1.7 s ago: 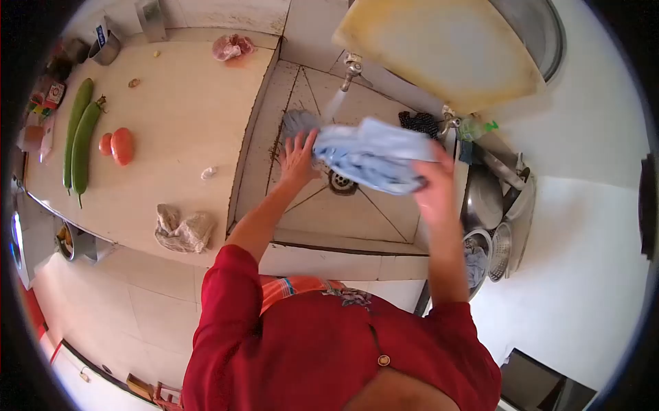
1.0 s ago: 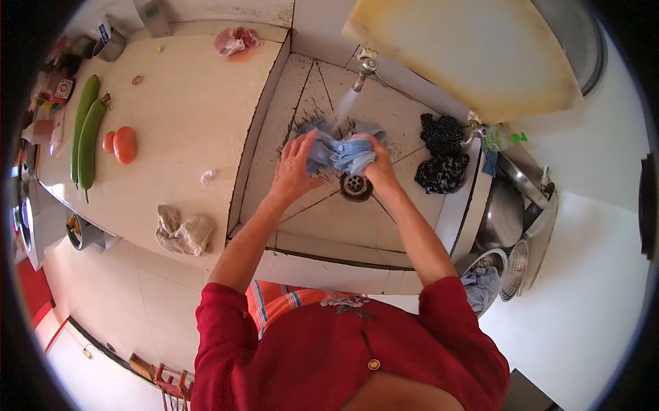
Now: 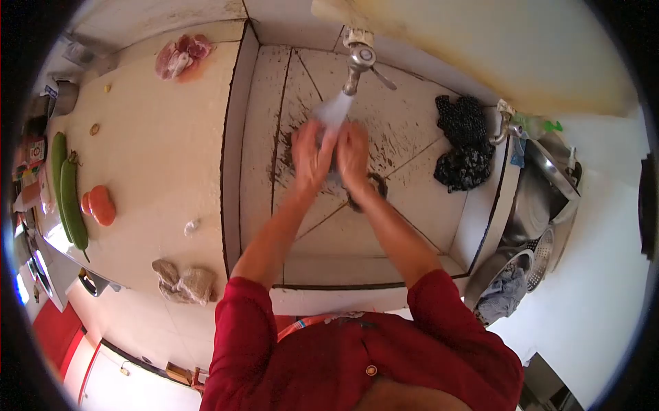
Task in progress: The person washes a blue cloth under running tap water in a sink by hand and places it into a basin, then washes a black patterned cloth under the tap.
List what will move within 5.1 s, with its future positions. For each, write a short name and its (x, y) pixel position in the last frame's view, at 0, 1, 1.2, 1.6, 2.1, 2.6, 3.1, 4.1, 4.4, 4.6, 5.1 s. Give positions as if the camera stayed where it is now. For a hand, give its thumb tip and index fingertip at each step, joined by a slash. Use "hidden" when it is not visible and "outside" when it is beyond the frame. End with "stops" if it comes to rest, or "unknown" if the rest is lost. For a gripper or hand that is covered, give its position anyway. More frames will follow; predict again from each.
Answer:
light blue cloth: (332, 177) (343, 148) (341, 151) (336, 158) (336, 158) (334, 139) (322, 151) (318, 149) (301, 167) (324, 166) (313, 137)
left hand: (333, 139)/(326, 133) (323, 164)/(319, 159) (326, 126)/(319, 125) (326, 133)/(319, 131) (327, 129)/(318, 121) (332, 139)/(325, 137) (321, 111)/(315, 115) (282, 171)/(274, 164) (315, 167)/(323, 150) (307, 133)/(321, 130) (298, 132)/(310, 132)
right hand: (334, 131)/(338, 130) (327, 163)/(331, 153) (326, 133)/(331, 122) (324, 139)/(327, 130) (328, 136)/(331, 125) (328, 144)/(335, 139) (331, 126)/(330, 123) (339, 161)/(338, 135) (296, 204)/(298, 193) (330, 127)/(337, 129) (291, 159)/(297, 146)

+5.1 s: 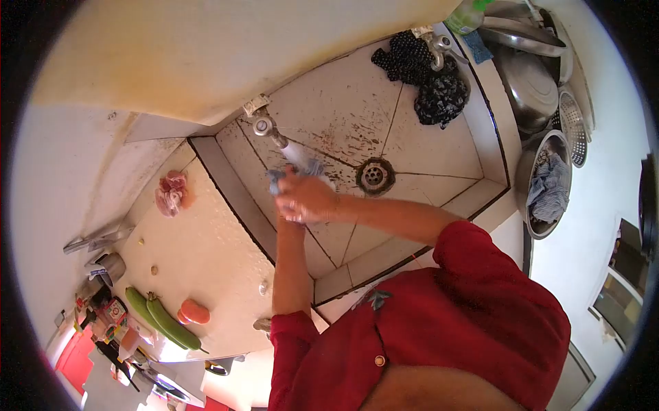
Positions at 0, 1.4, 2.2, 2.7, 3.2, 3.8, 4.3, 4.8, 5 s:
light blue cloth: (295, 178) (319, 179) (317, 179) (309, 173) (301, 162) (305, 176) (299, 168) (297, 177) (301, 175)
left hand: (285, 179)/(295, 169) (301, 165)/(290, 163) (292, 160)/(291, 160) (296, 161)/(291, 162) (296, 158)/(286, 157) (288, 155)/(284, 149) (280, 160)/(286, 152) (289, 164)/(302, 153) (287, 162)/(296, 153)
right hand: (288, 209)/(287, 197) (313, 163)/(310, 148) (311, 155)/(307, 149) (310, 168)/(308, 159) (311, 162)/(309, 151) (301, 158)/(300, 146) (308, 167)/(311, 140) (296, 174)/(302, 149) (304, 169)/(305, 145)

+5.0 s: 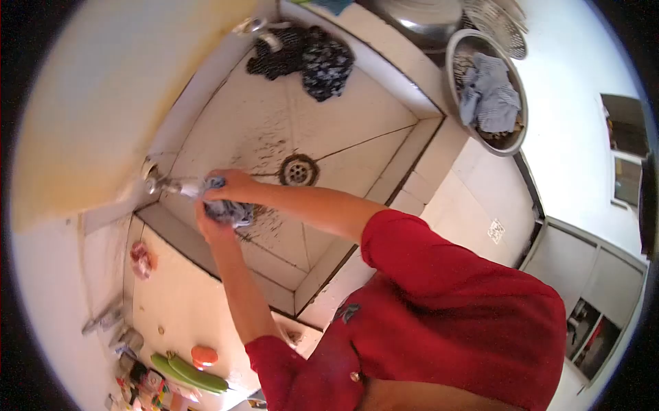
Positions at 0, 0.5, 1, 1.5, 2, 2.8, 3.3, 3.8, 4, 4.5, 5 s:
light blue cloth: (226, 203) (218, 202) (221, 205) (215, 220) (239, 240) (527, 76) (471, 85) (488, 89) stops
black floral-patterned cloth: (326, 68) (326, 68) (326, 68) (326, 68) (326, 68) (326, 68) (326, 68) (326, 68) (326, 68) (312, 105) (225, 194)
left hand: (196, 199)/(206, 188) (183, 198)/(199, 187) (192, 204)/(204, 187) (204, 223)/(214, 205) (215, 239)/(228, 224) (270, 264)/(271, 258) (328, 223)/(327, 218) (318, 234)/(319, 230) (313, 232)/(314, 227) (302, 199)/(272, 190) (232, 229)/(210, 224)
right hand: (209, 199)/(209, 178) (210, 210)/(204, 184) (201, 210)/(199, 188) (218, 254)/(205, 205) (236, 249)/(234, 228) (571, 96)/(560, 78) (500, 65)/(494, 68) (506, 57)/(511, 37) (374, 65)/(362, 37) (311, 95)/(312, 91) (234, 183)/(222, 166)

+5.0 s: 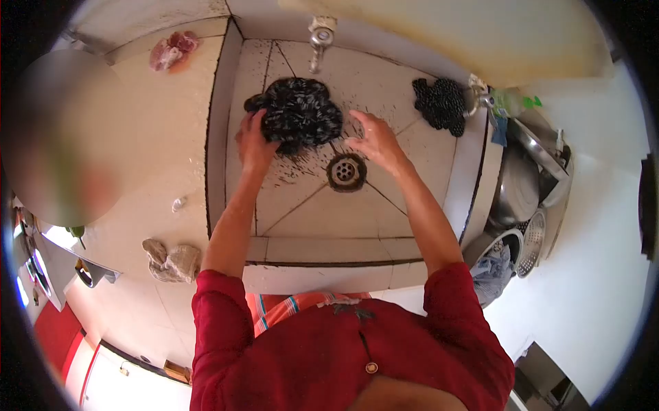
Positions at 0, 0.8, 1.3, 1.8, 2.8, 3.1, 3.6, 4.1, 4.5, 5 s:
black floral-patterned cloth: (298, 114) (304, 112) (302, 110) (301, 140) (308, 133) (306, 138) (306, 133) (308, 135) (307, 133) (304, 131)
metal tap lever: (318, 51) (340, 53) stops
left hand: (267, 141)/(261, 114) (308, 100)/(300, 80) (305, 93)/(290, 74) (302, 110)/(296, 112) (303, 93)/(297, 92) (306, 130)/(300, 125) (307, 127)/(302, 128) (303, 113)/(299, 112) (309, 115)/(306, 117) (313, 147)/(287, 116)
right hand: (343, 131)/(349, 108) (332, 56)/(342, 57) (340, 72)/(347, 66) (308, 111)/(314, 106) (313, 96)/(313, 95) (307, 131)/(306, 126) (304, 128)/(307, 120) (315, 115)/(319, 107) (312, 116)/(315, 109) (316, 101)/(321, 102)

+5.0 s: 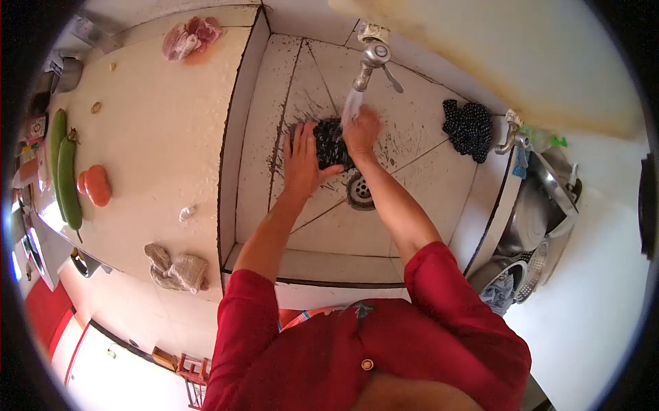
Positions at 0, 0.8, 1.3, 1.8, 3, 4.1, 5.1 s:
right hand: (345, 113)/(350, 114) (325, 106)/(328, 104) (324, 112)/(327, 114) (319, 106)/(324, 101) (318, 150)/(322, 143) (326, 160)/(328, 148) (342, 145)/(343, 128)

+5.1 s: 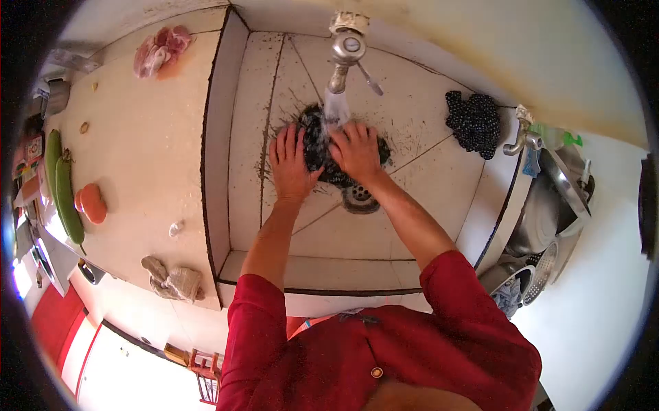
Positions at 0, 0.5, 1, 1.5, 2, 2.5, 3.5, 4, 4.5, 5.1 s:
black floral-patterned cloth: (325, 150) (339, 120) (319, 126) (322, 152) (327, 154) (317, 141) (338, 154) (325, 124) (334, 144) (333, 151)
left hand: (319, 167)/(302, 129) (327, 118)/(309, 108) (321, 131)/(314, 127) (313, 113)/(315, 121) (329, 120)/(323, 116) (323, 138)/(313, 130) (330, 140)/(319, 139) (306, 167)/(290, 156) (303, 195)/(304, 189) (317, 180)/(307, 169)
right hand: (333, 147)/(332, 130) (364, 112)/(344, 109) (328, 114)/(327, 108) (335, 105)/(331, 108) (346, 115)/(346, 109) (334, 142)/(339, 135) (365, 120)/(358, 121) (333, 154)/(352, 126) (367, 157)/(366, 139) (353, 152)/(341, 136)

